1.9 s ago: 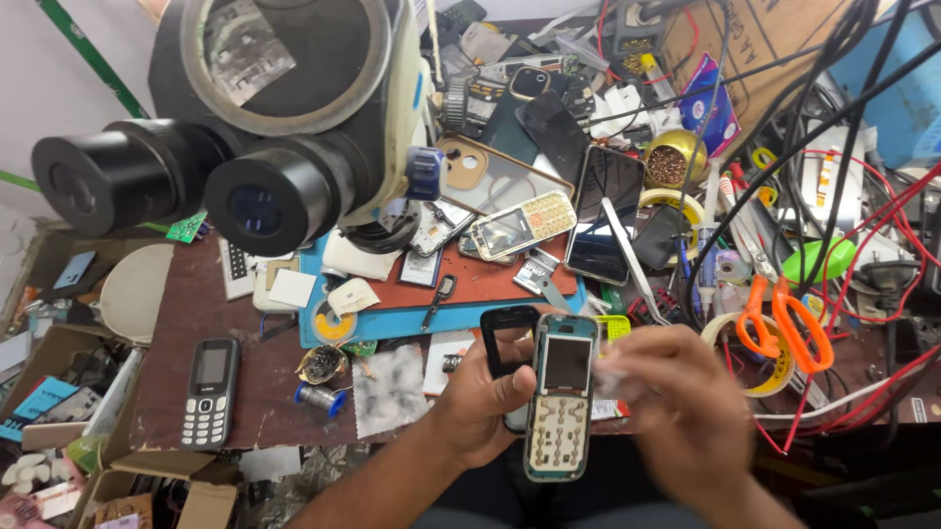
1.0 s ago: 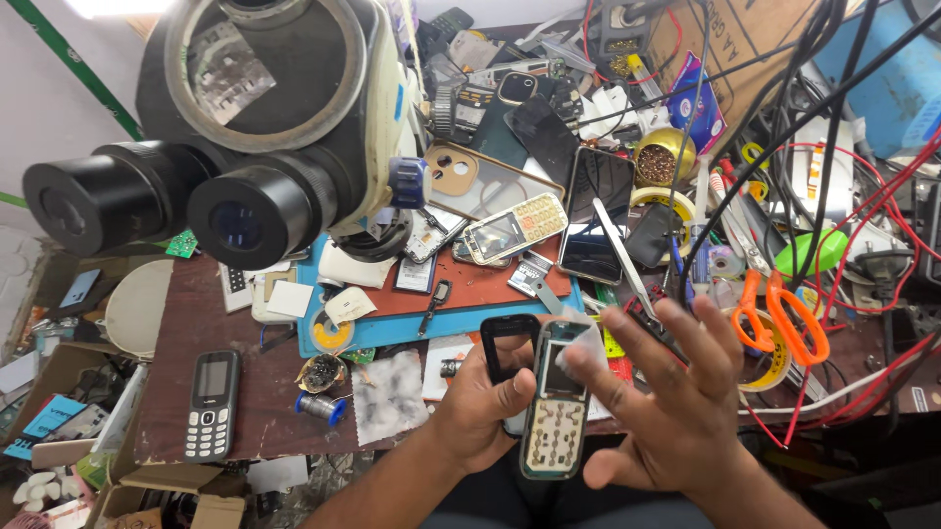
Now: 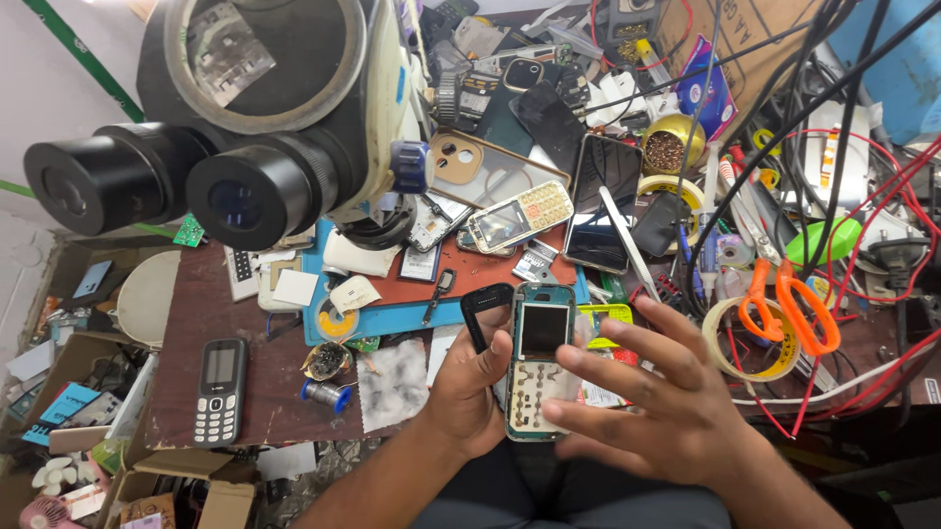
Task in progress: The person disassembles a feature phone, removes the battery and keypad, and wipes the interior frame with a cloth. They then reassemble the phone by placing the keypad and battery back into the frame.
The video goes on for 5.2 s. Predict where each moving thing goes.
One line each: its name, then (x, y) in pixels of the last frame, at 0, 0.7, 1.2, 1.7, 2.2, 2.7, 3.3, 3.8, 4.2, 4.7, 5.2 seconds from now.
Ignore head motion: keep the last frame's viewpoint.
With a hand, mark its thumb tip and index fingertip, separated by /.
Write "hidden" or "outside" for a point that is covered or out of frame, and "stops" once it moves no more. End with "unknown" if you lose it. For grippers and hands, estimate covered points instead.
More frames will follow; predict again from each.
teal feature phone body: (540, 361) (551, 393) (616, 471) (575, 412) (630, 286) (581, 307) (544, 357) (549, 371) (548, 370) (543, 373) (534, 367)
black phone front cover with keypad: (490, 335) (498, 352) (553, 442) (500, 372) (505, 345) (504, 335) (486, 354) (515, 366) (518, 364) (526, 364) (521, 356)
small white wiping cloth: (585, 335) (655, 242) stops
left hand: (497, 336)/(544, 306) (504, 371)/(560, 322) (571, 470)/(620, 415) (522, 413)/(558, 333) (466, 299)/(528, 281) (484, 296)/(503, 268) (500, 325)/(475, 279) (546, 351)/(492, 293) (551, 352)/(494, 300) (554, 355)/(506, 303) (558, 355)/(489, 291)
right hand: (564, 442)/(545, 406) (686, 289)/(695, 265) (655, 404)/(658, 367) (639, 462)/(603, 453) (659, 306)/(629, 293) (616, 310)/(570, 297) (582, 373)/(539, 316) (560, 406)/(545, 319) (555, 414)/(543, 327) (555, 422)/(551, 334) (542, 408)/(534, 372)

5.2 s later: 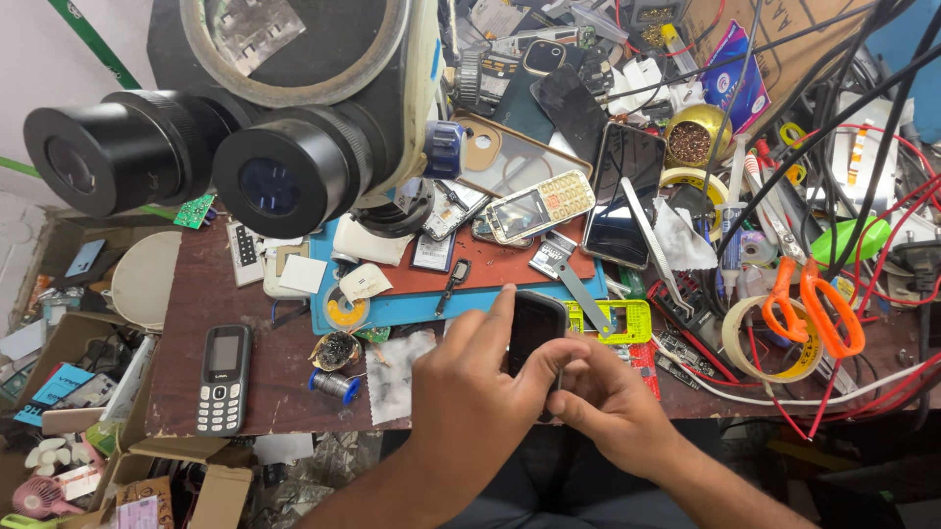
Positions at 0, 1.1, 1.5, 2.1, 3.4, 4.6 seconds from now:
teal feature phone body: (548, 361) (603, 390) (563, 326) (619, 362) (605, 348) (606, 373)
black phone front cover with keypad: (535, 350) (600, 386) (560, 328) (616, 355) (605, 342) (602, 364)
left hand: (578, 351)/(508, 284) (603, 396)/(596, 368) (503, 311)/(512, 285) (590, 358)/(598, 331) (553, 358)/(580, 327) (611, 391)/(590, 368)
right hand: (553, 403)/(545, 366) (616, 401)/(613, 365) (598, 362)/(601, 317) (630, 382)/(638, 332) (623, 389)/(624, 335) (633, 383)/(627, 359)

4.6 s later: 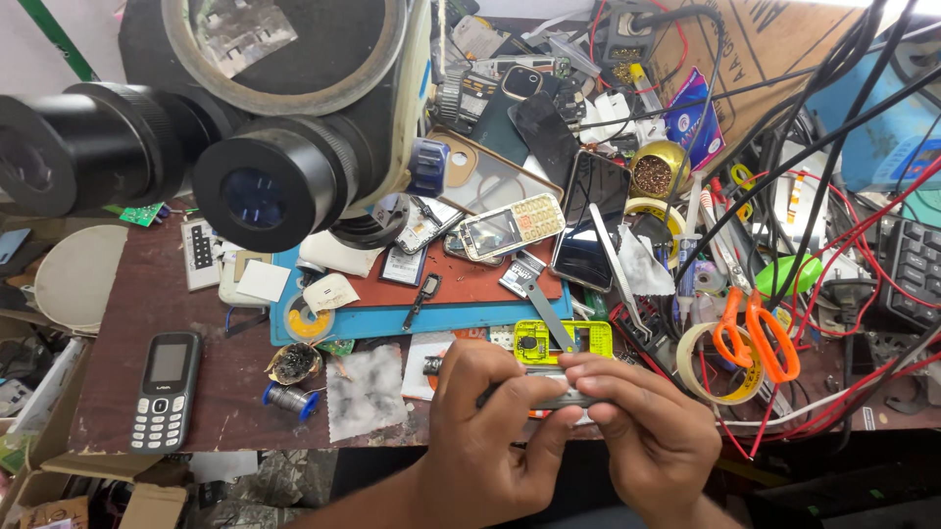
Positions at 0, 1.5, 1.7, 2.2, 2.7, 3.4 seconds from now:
teal feature phone body: (568, 394) (561, 389) (572, 390) (579, 406) (519, 333) (597, 416)
black phone front cover with keypad: (565, 385) (561, 384) (572, 381) (576, 399) (519, 325) (595, 402)
left hand: (573, 412)/(553, 390) (525, 394)/(553, 366) (561, 424)/(551, 371) (580, 431)/(570, 388) (484, 354)/(464, 330) (571, 435)/(557, 403)
right hand: (593, 404)/(588, 380) (568, 385)/(572, 366) (597, 388)/(604, 366) (578, 396)/(583, 368) (585, 374)/(559, 352) (617, 423)/(624, 391)

